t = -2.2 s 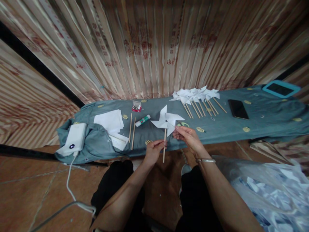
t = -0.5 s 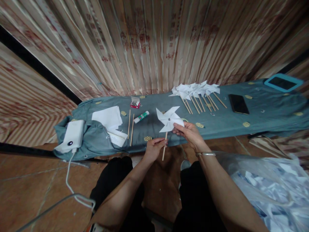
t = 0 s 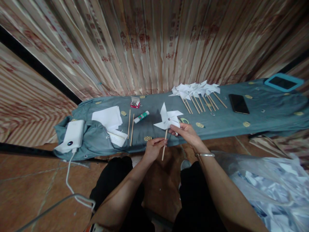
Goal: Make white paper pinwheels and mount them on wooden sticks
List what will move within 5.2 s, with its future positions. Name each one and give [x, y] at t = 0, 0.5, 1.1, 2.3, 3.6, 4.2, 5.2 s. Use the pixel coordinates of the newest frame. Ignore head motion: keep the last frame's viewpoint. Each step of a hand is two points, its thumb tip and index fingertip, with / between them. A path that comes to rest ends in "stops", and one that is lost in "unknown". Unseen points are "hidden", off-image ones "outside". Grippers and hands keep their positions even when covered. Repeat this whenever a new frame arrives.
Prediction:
right hand: [169, 126]/[170, 130] [176, 120]/[174, 126] [170, 125]/[170, 133] [177, 120]/[178, 121] [171, 122]/[172, 123] [180, 117]/[181, 124] [176, 117]/[176, 120]

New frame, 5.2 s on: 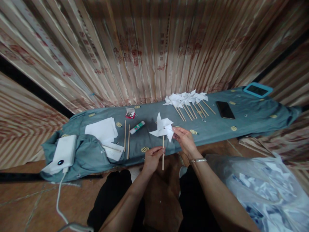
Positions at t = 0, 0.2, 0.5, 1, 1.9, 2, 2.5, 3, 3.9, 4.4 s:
right hand: [172, 128]/[172, 130] [172, 129]/[172, 131] [171, 130]/[171, 132] [169, 132]/[169, 133] [175, 128]/[175, 135] [180, 127]/[180, 130] [175, 130]/[175, 131] [173, 132]/[174, 134] [168, 135]/[169, 138] [173, 131]/[172, 132]

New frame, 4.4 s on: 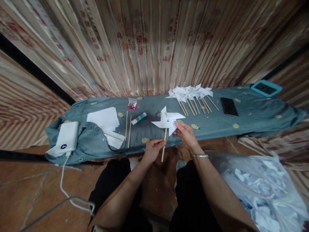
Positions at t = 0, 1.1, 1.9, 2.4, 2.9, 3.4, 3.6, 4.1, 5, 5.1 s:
white paper pinwheel on a wooden stick: [168, 122] [170, 125] [167, 123] [170, 124] [170, 124] [172, 126] [172, 127] [172, 127] [171, 125] [171, 124]
left hand: [168, 142]/[166, 141] [168, 145]/[168, 145] [167, 142]/[166, 141] [169, 143]/[167, 143] [169, 144]/[167, 143] [170, 145]/[169, 145] [170, 146]/[169, 146] [170, 147]/[170, 146] [168, 145]/[167, 143] [168, 144]/[167, 143]

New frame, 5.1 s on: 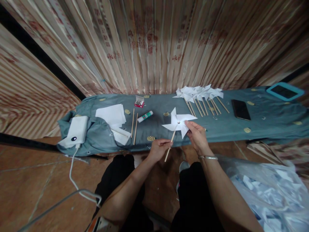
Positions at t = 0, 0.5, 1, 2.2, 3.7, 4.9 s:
right hand: [185, 121]/[184, 124] [183, 122]/[182, 124] [188, 119]/[186, 120] [182, 121]/[182, 122] [185, 118]/[181, 122] [180, 121]/[180, 120]

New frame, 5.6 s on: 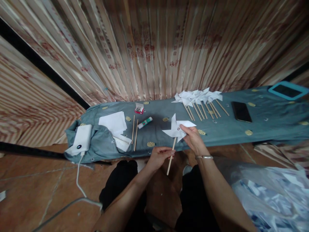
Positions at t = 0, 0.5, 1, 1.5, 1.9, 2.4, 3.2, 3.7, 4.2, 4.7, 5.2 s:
white paper pinwheel on a wooden stick: [178, 130] [189, 117] [174, 111] [171, 111] [170, 110] [171, 108] [171, 108] [169, 106] [167, 103] stops
left hand: [177, 151]/[176, 151] [180, 142]/[178, 144] [174, 142]/[173, 143] [171, 142]/[170, 142] [171, 138]/[170, 138] [171, 138]/[170, 137] [173, 137]/[172, 137] [172, 134]/[170, 134] [170, 130]/[169, 131] stops
right hand: [179, 126]/[178, 125] [196, 116]/[190, 119] [183, 121]/[182, 121] [178, 124]/[180, 124] [177, 121]/[177, 122] [177, 120]/[178, 120] [176, 120]/[177, 117] [178, 119]/[178, 119] [177, 119]/[178, 120] [172, 120]/[173, 122] [181, 116]/[177, 121]

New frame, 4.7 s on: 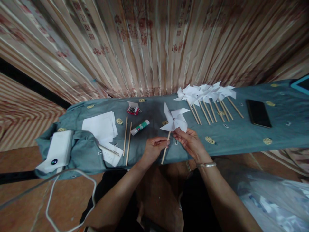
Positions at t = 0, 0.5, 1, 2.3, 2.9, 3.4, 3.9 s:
white paper pinwheel on a wooden stick: [173, 120] [173, 122] [174, 125] [171, 92] [172, 94] [173, 96] [169, 98]
left hand: [171, 143]/[170, 140] [171, 143]/[169, 140] [171, 143]/[169, 141] [161, 131]/[159, 128] [160, 133]/[159, 130] [161, 135]/[160, 132] [161, 137]/[161, 133]
right hand: [176, 130]/[175, 130] [188, 125]/[182, 130] [184, 131]/[182, 133] [182, 122]/[184, 127] [185, 113]/[187, 115] [185, 114]/[188, 116] unknown

